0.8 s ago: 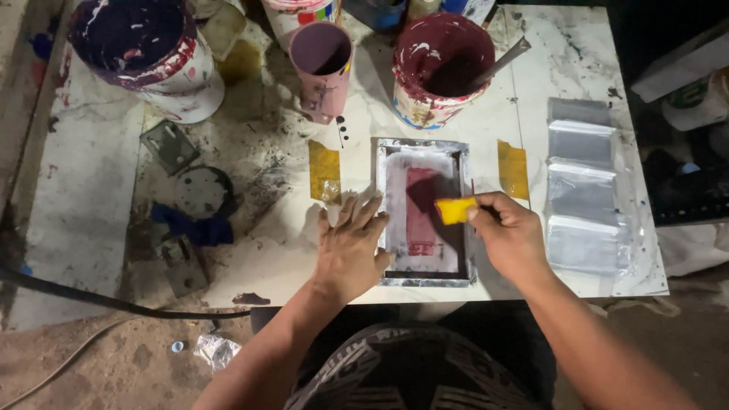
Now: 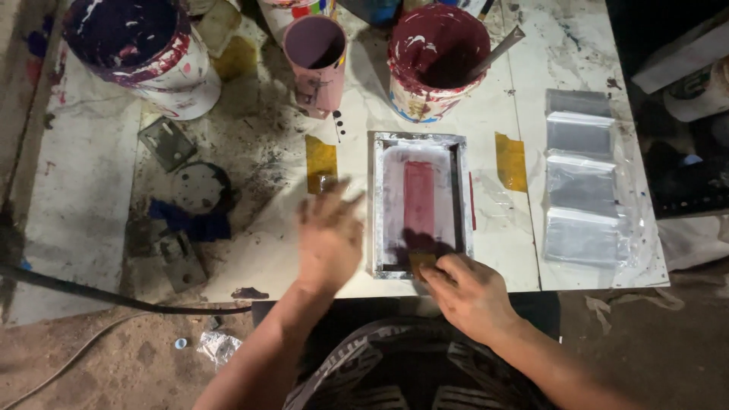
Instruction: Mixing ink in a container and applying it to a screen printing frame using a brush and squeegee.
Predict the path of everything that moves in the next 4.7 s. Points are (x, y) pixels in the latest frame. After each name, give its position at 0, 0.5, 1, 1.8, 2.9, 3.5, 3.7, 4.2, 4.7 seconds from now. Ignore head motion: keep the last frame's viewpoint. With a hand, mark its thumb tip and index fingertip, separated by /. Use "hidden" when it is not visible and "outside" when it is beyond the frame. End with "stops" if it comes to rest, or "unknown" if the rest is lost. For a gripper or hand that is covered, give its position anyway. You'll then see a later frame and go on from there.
yellow squeegee: (423, 264) (423, 268) (423, 268) (423, 268) (361, 271) stops
screen printing frame: (419, 206) (419, 206) (419, 206) (419, 207) (353, 198) (358, 203) (358, 205) (352, 200) (349, 197)
left hand: (359, 218)/(365, 195) (323, 222)/(317, 212) (372, 229)/(363, 226) (381, 231)/(372, 233) (317, 233)/(300, 243) (312, 231)/(302, 237) (312, 232)/(302, 236) (307, 231)/(295, 240) (305, 229)/(293, 238)
right hand: (430, 275)/(426, 273) (493, 262)/(493, 252) (522, 249)/(518, 235) (511, 251)/(501, 227) (511, 249)/(506, 240) (513, 248)/(507, 229) (512, 248)/(506, 227) (516, 230)/(516, 212) (501, 229)/(503, 213)

